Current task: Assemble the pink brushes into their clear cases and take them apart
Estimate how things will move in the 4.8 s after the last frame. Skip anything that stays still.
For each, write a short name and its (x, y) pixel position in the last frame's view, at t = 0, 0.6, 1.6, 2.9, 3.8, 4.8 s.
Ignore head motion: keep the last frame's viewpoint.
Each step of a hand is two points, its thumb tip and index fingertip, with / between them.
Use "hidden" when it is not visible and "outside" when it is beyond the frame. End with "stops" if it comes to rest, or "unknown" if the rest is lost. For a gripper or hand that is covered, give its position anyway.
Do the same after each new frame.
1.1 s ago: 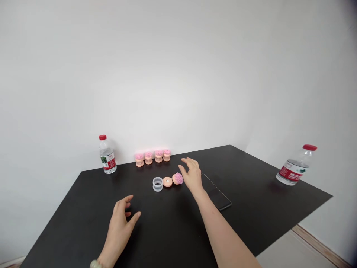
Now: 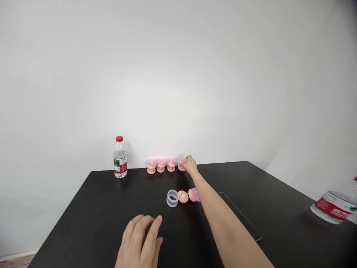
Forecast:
pink bristle brush head: (182, 162) (153, 215) (168, 226) (171, 252) (146, 204) hidden
clear plastic brush case: (182, 166) (143, 227) (155, 233) (135, 238) (123, 216) (127, 221)
peach round brush cap: (181, 168) (139, 230) (147, 236) (121, 245) (121, 218) (136, 217)
left hand: (153, 233)/(161, 217) (151, 225)/(145, 215) (161, 241)/(154, 228) (133, 221)/(136, 232) (130, 223)/(125, 206) (134, 208)/(135, 218)
right hand: (182, 159)/(184, 157) (145, 232)/(151, 204) (157, 246)/(159, 221) (167, 247)/(162, 243) (145, 212)/(146, 188) (129, 239)/(138, 194)

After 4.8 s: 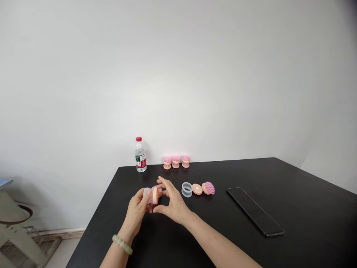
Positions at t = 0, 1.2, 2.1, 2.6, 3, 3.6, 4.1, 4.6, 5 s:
peach round brush cap: (155, 195) (165, 193) stops
pink bristle brush head: (186, 159) (186, 159) (186, 159) (185, 158) (184, 159) (174, 201) (177, 209) (176, 208) (178, 211)
clear plastic brush case: (186, 163) (186, 163) (186, 163) (184, 163) (184, 163) (165, 206) (166, 213) (166, 212) (168, 214)
peach round brush cap: (186, 165) (186, 165) (186, 165) (185, 165) (184, 165) (175, 185) (161, 215) stops
left hand: (153, 189)/(155, 197) (143, 196)/(143, 184) (137, 200)/(140, 180) (152, 199)/(154, 184) (154, 200)/(155, 185) (170, 209)/(167, 200) (172, 217)/(168, 211) (171, 216)/(169, 211) (174, 222)/(169, 215)
right hand: (151, 211)/(156, 180) (168, 198)/(164, 192) (171, 188)/(168, 175) (184, 159)/(186, 156) (182, 157)/(184, 154) (168, 212)/(170, 198) (172, 224)/(171, 203) (172, 227)/(170, 196) (172, 228)/(170, 204)

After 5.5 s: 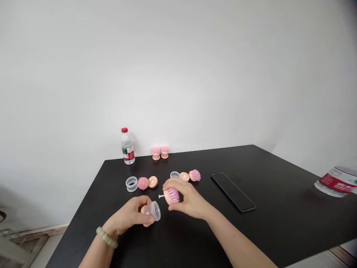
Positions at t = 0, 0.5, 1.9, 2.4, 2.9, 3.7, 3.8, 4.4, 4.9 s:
pink bristle brush head: (172, 196) (203, 202) stops
clear plastic brush case: (153, 211) (158, 216) (154, 199) (152, 196) (171, 202) (175, 204) stops
peach round brush cap: (146, 214) (151, 214) (161, 200) (168, 199) (185, 203) (191, 201) stops
left hand: (157, 223)/(152, 214) (161, 231)/(160, 212) (159, 194)/(160, 202) (152, 188)/(155, 197) (170, 210)/(171, 196) (169, 209)/(173, 195) (169, 207)/(173, 196) (166, 210)/(172, 211) (159, 206)/(165, 205)
right hand: (169, 212)/(164, 193) (204, 212)/(195, 196) (160, 220)/(161, 182) (172, 200)/(161, 190) (186, 216)/(188, 205) (196, 186)/(191, 177) (194, 178)/(191, 171) (162, 150)/(164, 147) (165, 148)/(168, 145)

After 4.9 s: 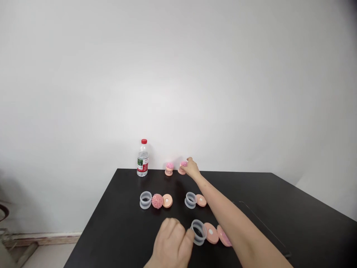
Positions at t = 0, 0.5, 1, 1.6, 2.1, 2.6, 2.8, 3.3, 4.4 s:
pink bristle brush head: (184, 165) (186, 215) (192, 221) (190, 230) (189, 222) (191, 224) (191, 224) (191, 238) (175, 240)
clear plastic brush case: (182, 168) (177, 221) (181, 224) (179, 230) (179, 223) (180, 224) (180, 225) (178, 240) (164, 218)
peach round brush cap: (181, 171) (174, 227) hidden hidden hidden hidden hidden (173, 241) (167, 226)
left hand: (186, 233)/(193, 233) (180, 225)/(176, 209) (180, 224)/(183, 224) (179, 228)/(180, 228) (176, 222)/(180, 224) (175, 223)/(181, 225) (178, 225)/(181, 226) (185, 253)/(182, 239) (164, 233)/(167, 205)
right hand: (181, 164)/(184, 160) (183, 224)/(181, 203) (184, 233)/(184, 216) (185, 241)/(183, 224) (183, 235)/(183, 207) (184, 239)/(183, 210) (182, 238)/(182, 209) (183, 261)/(181, 231) (178, 253)/(169, 227)

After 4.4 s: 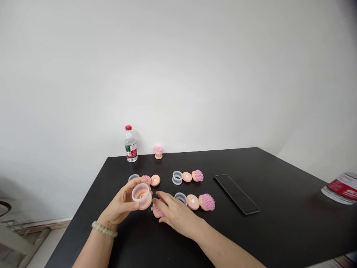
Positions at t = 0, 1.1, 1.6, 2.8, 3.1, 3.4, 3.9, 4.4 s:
pink bristle brush head: (158, 211) (146, 218) (146, 218) (146, 218) (146, 218) (146, 218) (142, 217) (145, 217)
clear plastic brush case: (141, 194) (151, 195) (156, 201) (126, 207) (128, 216) stops
peach round brush cap: (144, 200) (157, 197) (163, 203) (163, 216) (160, 216) (156, 214) (153, 212) (157, 207)
left hand: (140, 205)/(146, 183) (154, 201)/(153, 185) (161, 203)/(158, 196) (126, 211)/(133, 195) (123, 225)/(133, 209) (125, 226)/(136, 207) (126, 233)/(144, 205) (140, 229)/(152, 212)
right hand: (162, 220)/(152, 202) (159, 212)/(161, 187) (159, 211)/(160, 195) (162, 228)/(161, 213) (159, 230)/(160, 216) (153, 230)/(154, 213) (148, 226)/(150, 204) (157, 215)/(154, 198)

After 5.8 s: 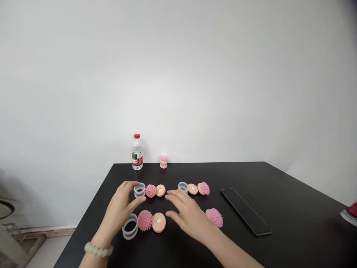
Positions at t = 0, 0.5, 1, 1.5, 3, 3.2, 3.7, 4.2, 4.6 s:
pink brush with clear case: (163, 162) (163, 162) (159, 161) (164, 201) (170, 207) stops
left hand: (142, 195)/(141, 187) (131, 185)/(125, 181) (140, 188)/(135, 183) (164, 207)/(160, 195) (162, 208)/(165, 205) (160, 207)/(165, 204) stops
right hand: (168, 210)/(163, 198) (162, 160)/(164, 157) (158, 160)/(161, 155) (163, 208)/(167, 189) (168, 218)/(170, 194) (167, 218)/(170, 192) (172, 220)/(168, 196) (167, 216)/(167, 198) (166, 217)/(168, 201)

